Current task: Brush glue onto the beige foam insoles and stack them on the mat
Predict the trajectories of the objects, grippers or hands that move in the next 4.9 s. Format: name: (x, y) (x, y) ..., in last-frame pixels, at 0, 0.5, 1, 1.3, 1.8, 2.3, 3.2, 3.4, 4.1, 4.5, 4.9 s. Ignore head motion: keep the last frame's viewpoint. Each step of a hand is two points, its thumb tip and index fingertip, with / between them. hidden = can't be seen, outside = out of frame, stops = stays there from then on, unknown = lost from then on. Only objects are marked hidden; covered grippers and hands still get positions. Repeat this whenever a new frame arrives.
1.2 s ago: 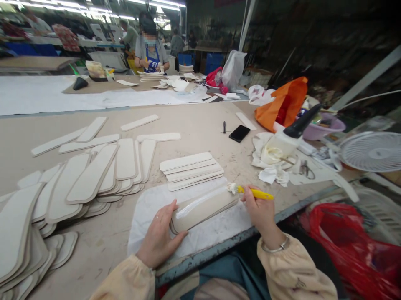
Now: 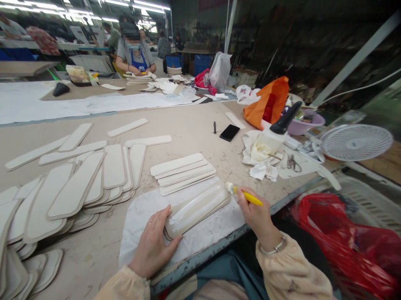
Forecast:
yellow glue brush: (245, 195) (200, 238) (198, 225) (230, 206) (263, 194) (268, 192) (273, 193) (265, 197) (236, 189) (227, 186) (226, 187)
cream foam insole pad: hidden hidden hidden hidden hidden (186, 162) (209, 186) (243, 237) (204, 208) (199, 207) (198, 208)
left hand: (177, 233)/(170, 207) (178, 235)/(169, 206) (178, 238)/(169, 206) (177, 239)/(169, 207) (158, 178)/(157, 174) (162, 169)/(160, 168) (176, 196)/(167, 201) (194, 243)/(182, 246) (170, 224)/(167, 219) (169, 221)/(164, 216) (169, 222)/(165, 216)
right hand: (239, 193)/(235, 190) (195, 238)/(189, 232) (194, 221)/(190, 226) (224, 200)/(218, 203) (262, 189)/(251, 188) (265, 186)/(254, 185) (266, 188)/(260, 185) (257, 204)/(255, 200) (223, 189)/(229, 191) (218, 186)/(222, 188) (218, 187)/(220, 186)

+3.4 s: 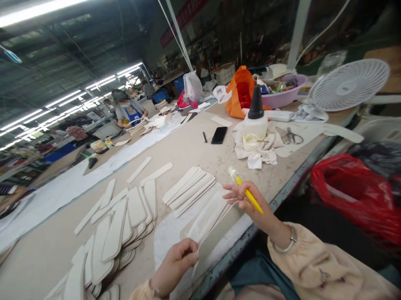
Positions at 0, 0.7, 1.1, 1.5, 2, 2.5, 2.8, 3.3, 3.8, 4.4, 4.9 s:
yellow glue brush: (246, 191) (229, 190) (224, 190) (225, 190) (203, 236) (228, 192) (232, 188) (236, 183) (251, 176) (257, 175) (257, 176)
beige insole base: (206, 222) (206, 222) (206, 222) (206, 222) (206, 222) (206, 222) (206, 222) (206, 220) (223, 221) (233, 226) (240, 230)
cream foam insole pad: (217, 237) (199, 219) (198, 219) (199, 220) (204, 216) (204, 216) (204, 216) (206, 219) (224, 221) (236, 227) (242, 230)
left hand: (201, 253)/(194, 258) (185, 241)/(184, 237) (185, 239)/(181, 235) (186, 239)/(182, 235) (187, 239)/(185, 234) (188, 238)/(187, 234) (188, 237)/(187, 234) (193, 225)/(188, 212) (217, 220)/(215, 229) (228, 221)/(226, 231) (237, 257)/(246, 247)
right hand: (237, 200)/(242, 196) (217, 194)/(224, 194) (215, 193)/(221, 193) (218, 193)/(221, 191) (199, 253)/(201, 241) (222, 202)/(222, 196) (225, 195)/(226, 191) (221, 192)/(229, 188) (233, 187)/(244, 182) (238, 185)/(249, 182) (239, 182)/(249, 176)

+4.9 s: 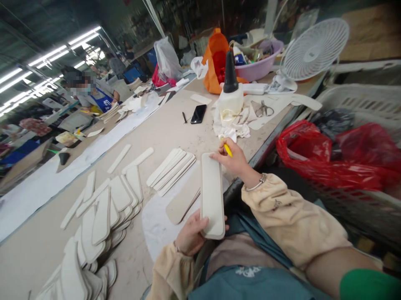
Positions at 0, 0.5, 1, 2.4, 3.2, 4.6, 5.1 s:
yellow glue brush: (227, 148) (226, 150) (219, 156) (211, 165) (220, 153) (219, 158) (223, 148)
beige insole base: (212, 196) (212, 197) (195, 196) (189, 196) (207, 202) (133, 176) (133, 176)
cream foam insole pad: (212, 195) (212, 197) (195, 195) (189, 194) (207, 201) (132, 176) (132, 176)
left hand: (208, 216)/(218, 209) (213, 228)/(216, 213) (180, 217)/(176, 205) (173, 214)/(166, 201) (200, 212)/(206, 206) (176, 213)/(166, 197) (179, 218)/(167, 202)
right hand: (211, 155)/(221, 149) (210, 158)/(220, 152) (206, 164)/(213, 159) (200, 173)/(207, 170) (206, 161)/(216, 156) (212, 159)/(210, 155) (221, 141)/(220, 146)

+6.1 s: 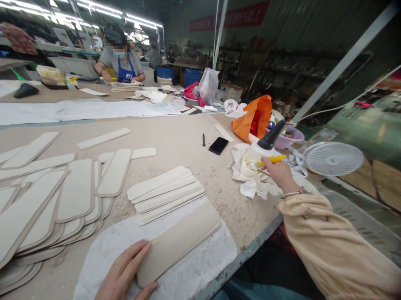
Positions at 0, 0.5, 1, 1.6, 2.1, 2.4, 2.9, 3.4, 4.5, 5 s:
yellow glue brush: (271, 160) (285, 167) (239, 220) (175, 255) (229, 217) (224, 229) (193, 248) (223, 229) (247, 215) (214, 249)
beige insole base: (180, 241) (180, 241) (180, 241) (180, 241) (180, 241) (180, 241) (180, 241) (180, 241) (189, 237) (188, 242)
left hand: (150, 278)/(150, 246) (150, 279)/(150, 246) (153, 284)/(146, 241) (152, 285)/(141, 239) (151, 279)/(145, 239) (151, 283)/(144, 239) (152, 284)/(147, 239) (148, 283)/(153, 257) (151, 277)/(163, 269) (150, 279)/(161, 275)
right hand: (263, 158)/(262, 169) (282, 159)/(274, 166) (243, 212)/(234, 215) (169, 253)/(166, 259) (224, 213)/(223, 228) (217, 226)/(212, 228) (187, 245)/(188, 265) (218, 223)/(218, 240) (240, 212)/(234, 211) (212, 249)/(204, 242)

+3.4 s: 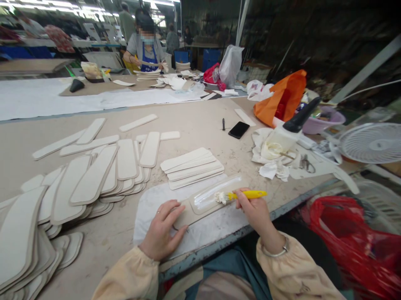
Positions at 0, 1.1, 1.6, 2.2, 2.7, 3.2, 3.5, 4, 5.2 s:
yellow glue brush: (242, 196) (265, 188) (235, 207) hidden hidden (241, 191) (246, 190) (246, 191) (247, 188)
beige insole base: (217, 194) (214, 199) (213, 200) (215, 204) (208, 205) stops
cream foam insole pad: hidden hidden hidden hidden hidden hidden hidden (187, 159) (209, 200)
left hand: (183, 225)/(185, 207) (184, 222)/(192, 218) (184, 222)/(192, 221) (188, 225)/(187, 225) (182, 230)/(174, 209) (180, 225)/(172, 206) (170, 182)/(171, 174) (169, 171)/(169, 166) (171, 214)/(172, 206)
right hand: (238, 191)/(237, 205) (260, 184)/(253, 184) (233, 206)/(226, 202) unknown

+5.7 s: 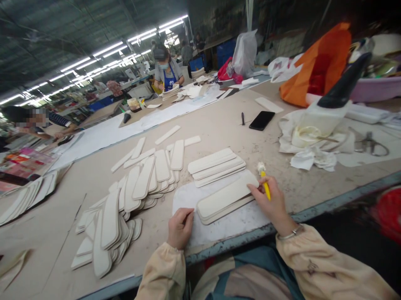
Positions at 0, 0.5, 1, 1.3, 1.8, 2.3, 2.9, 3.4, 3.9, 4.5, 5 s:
yellow glue brush: (264, 182) (264, 182) (265, 178) (265, 178) (232, 195) (255, 189) (261, 185) (294, 180) (305, 179) (298, 178) (274, 180)
beige insole base: (228, 200) (228, 200) (228, 200) (228, 200) (228, 200) (228, 200) (230, 199) (248, 210) (262, 223) (259, 219) (240, 212)
cream foam insole pad: (227, 195) (227, 197) (225, 197) (225, 196) (226, 198) (226, 198) (228, 197) (245, 208) (259, 221) (256, 217) (238, 211)
left hand: (192, 214)/(196, 212) (195, 218)/(204, 211) (196, 217)/(204, 211) (196, 217)/(203, 212) (195, 217)/(202, 213) (198, 215)/(202, 211) (209, 200)/(205, 198) (223, 212)/(212, 211) (234, 231)/(245, 235) (236, 237)/(240, 232) (220, 222)/(216, 223)
right hand: (250, 185)/(260, 183) (249, 185)/(258, 184) (253, 181)/(258, 181) (256, 182)/(257, 181) (224, 207)/(229, 199) (246, 195)/(249, 192) (251, 195)/(254, 188) (275, 181)/(286, 183) (284, 182)/(296, 181) (278, 181)/(291, 180) (262, 185)/(263, 184)

